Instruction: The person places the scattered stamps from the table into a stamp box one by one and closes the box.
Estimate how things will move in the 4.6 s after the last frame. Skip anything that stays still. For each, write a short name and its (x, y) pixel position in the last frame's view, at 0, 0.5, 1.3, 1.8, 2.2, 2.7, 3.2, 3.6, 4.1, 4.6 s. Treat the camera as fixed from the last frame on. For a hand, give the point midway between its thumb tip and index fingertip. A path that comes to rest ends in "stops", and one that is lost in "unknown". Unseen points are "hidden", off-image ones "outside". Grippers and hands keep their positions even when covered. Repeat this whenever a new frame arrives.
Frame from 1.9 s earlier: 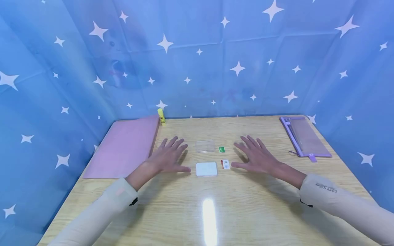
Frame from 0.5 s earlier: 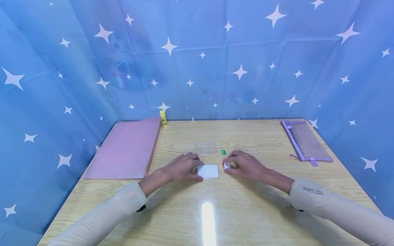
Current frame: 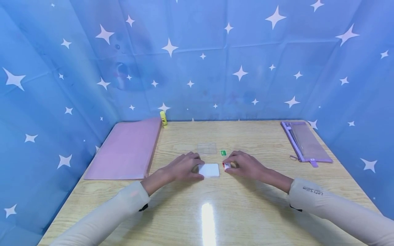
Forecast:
white and red stamp: (227, 166) (228, 166) (229, 163) (229, 164) (228, 163) (228, 164) (224, 163) (215, 167) (210, 170) (207, 170)
right hand: (230, 167) (231, 166) (234, 163) (233, 166) (234, 163) (233, 161) (229, 160) (221, 163) (216, 168) (212, 169)

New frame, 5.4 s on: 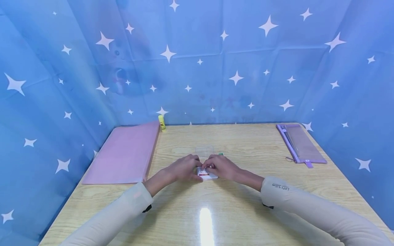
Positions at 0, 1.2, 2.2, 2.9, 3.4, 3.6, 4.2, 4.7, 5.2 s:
right hand: (209, 170) (212, 168) (226, 155) stops

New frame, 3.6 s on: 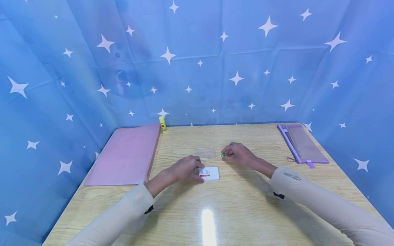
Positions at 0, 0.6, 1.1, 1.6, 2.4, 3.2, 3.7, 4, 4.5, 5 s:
green stamp: (223, 154) (224, 156) (224, 157) (223, 157) (224, 158) (221, 161) (219, 162) (218, 164) (216, 168) (215, 170)
right hand: (227, 157) (228, 157) (228, 158) (227, 157) (227, 157) (225, 159) (224, 160) (223, 162) (220, 166) (220, 169)

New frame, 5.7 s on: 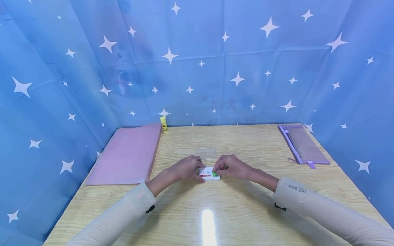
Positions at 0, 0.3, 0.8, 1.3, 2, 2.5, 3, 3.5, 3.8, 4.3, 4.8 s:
left hand: (210, 175) (210, 175) (210, 175) (210, 175) (210, 175) (210, 176) (208, 167) (204, 157) stops
right hand: (221, 173) (221, 173) (221, 173) (221, 172) (221, 168) (222, 166) (223, 162) (223, 154) (222, 152) (219, 153) (217, 156)

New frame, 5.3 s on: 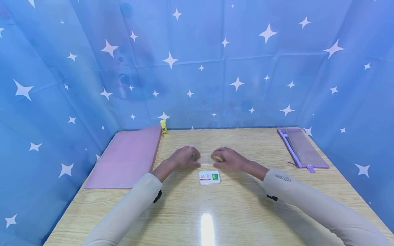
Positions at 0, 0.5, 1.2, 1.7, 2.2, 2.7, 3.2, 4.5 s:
white and red stamp: (206, 177) (206, 177) (206, 177) (206, 177) (206, 177) (206, 177) (206, 177) (206, 167)
green stamp: (215, 177) (215, 177) (215, 177) (215, 177) (215, 177) (215, 177) (215, 177) (215, 167)
clear plastic box lid: (206, 159) (207, 161) (208, 164) (208, 169) (209, 174) (209, 177) (209, 177) (210, 167)
white stamp box base: (209, 178) (209, 178) (209, 178) (209, 178) (209, 178) (209, 178) (209, 178) (210, 168)
left hand: (205, 161) (205, 164) (207, 166) (206, 173) (206, 178) (206, 180) (206, 180) (207, 169)
right hand: (218, 161) (218, 164) (221, 165) (221, 172) (221, 177) (221, 179) (221, 179) (221, 169)

